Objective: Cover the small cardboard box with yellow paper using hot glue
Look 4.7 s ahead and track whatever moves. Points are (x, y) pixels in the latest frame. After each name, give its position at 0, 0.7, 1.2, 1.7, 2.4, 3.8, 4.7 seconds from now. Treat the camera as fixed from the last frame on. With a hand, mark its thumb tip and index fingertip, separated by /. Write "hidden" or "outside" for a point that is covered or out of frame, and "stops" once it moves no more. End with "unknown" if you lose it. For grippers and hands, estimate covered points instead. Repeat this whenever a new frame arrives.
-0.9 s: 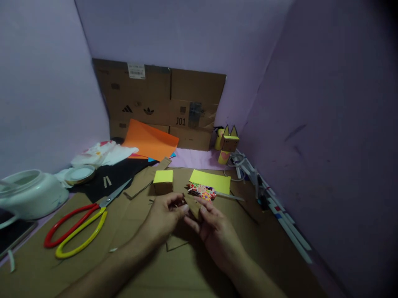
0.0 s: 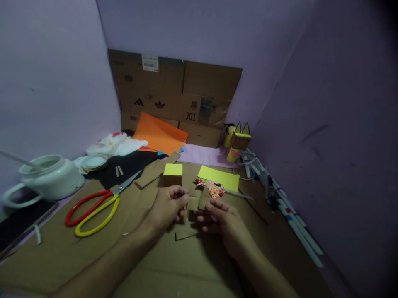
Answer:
cardboard triangle: (204, 199) (199, 212) (196, 204) (204, 202) (205, 205) (226, 200) (219, 202)
cardboard triangle: (187, 209) (189, 199) (190, 192) (194, 211) hidden hidden hidden
left hand: (191, 196)/(188, 198) (199, 205)/(194, 200) (197, 202)/(189, 206) (196, 201)/(193, 208) (202, 209)/(196, 211) (211, 237)/(209, 206) (174, 200)/(168, 190)
right hand: (203, 203)/(205, 205) (198, 208)/(200, 203) (204, 200)/(201, 200) (202, 205)/(201, 205) (201, 206)/(201, 211) (232, 188)/(237, 195) (225, 190)/(229, 197)

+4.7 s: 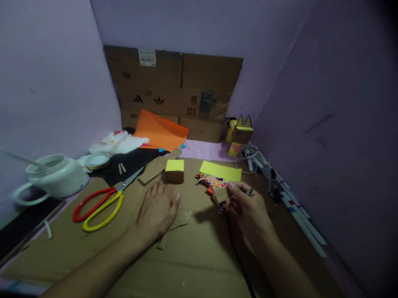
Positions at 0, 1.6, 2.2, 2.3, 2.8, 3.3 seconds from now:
cardboard triangle: (221, 195) (205, 211) (193, 205) (195, 202) (207, 187) (189, 186)
cardboard triangle: hidden hidden hidden (179, 186) (164, 177) (177, 192)
right hand: (227, 183)/(231, 190) (210, 192)/(213, 194) (188, 201)/(193, 194) (191, 189)/(194, 181) (206, 194)/(201, 173) (187, 188)/(190, 182)

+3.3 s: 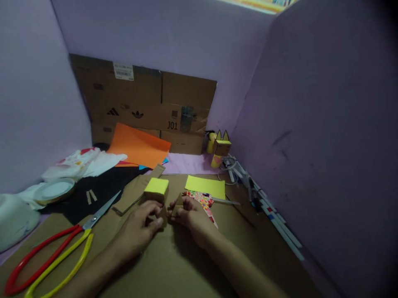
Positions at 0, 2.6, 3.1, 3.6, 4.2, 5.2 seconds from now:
cardboard triangle: (176, 208) (177, 239) stops
cardboard triangle: (163, 216) (163, 236) stops
white marker with blue band: hidden hidden (199, 235) (199, 235) (188, 255) (197, 270)
white marker cap: hidden hidden (178, 209) (181, 208) (165, 257) (182, 266)

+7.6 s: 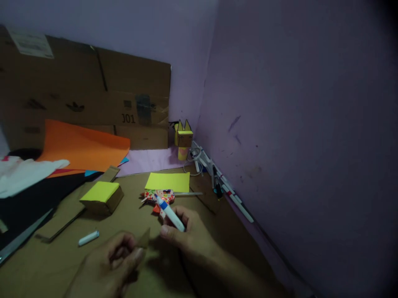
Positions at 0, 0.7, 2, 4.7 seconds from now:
cardboard triangle: hidden (134, 262) (136, 247) (144, 239)
white marker with blue band: (172, 215) (148, 222) (167, 224) hidden
right hand: (158, 229)/(167, 228) (129, 239)/(144, 240) (152, 223)/(154, 217) unknown

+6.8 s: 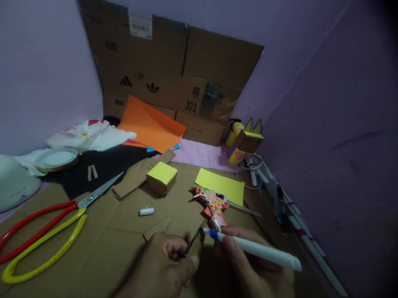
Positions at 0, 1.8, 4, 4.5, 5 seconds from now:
white marker with blue band: (252, 247) (252, 247) (258, 239) (257, 240) (260, 234)
right hand: (224, 236)/(225, 232) (223, 237)/(223, 234) (232, 228)/(228, 226) (231, 230)/(227, 228) (240, 226)/(231, 222)

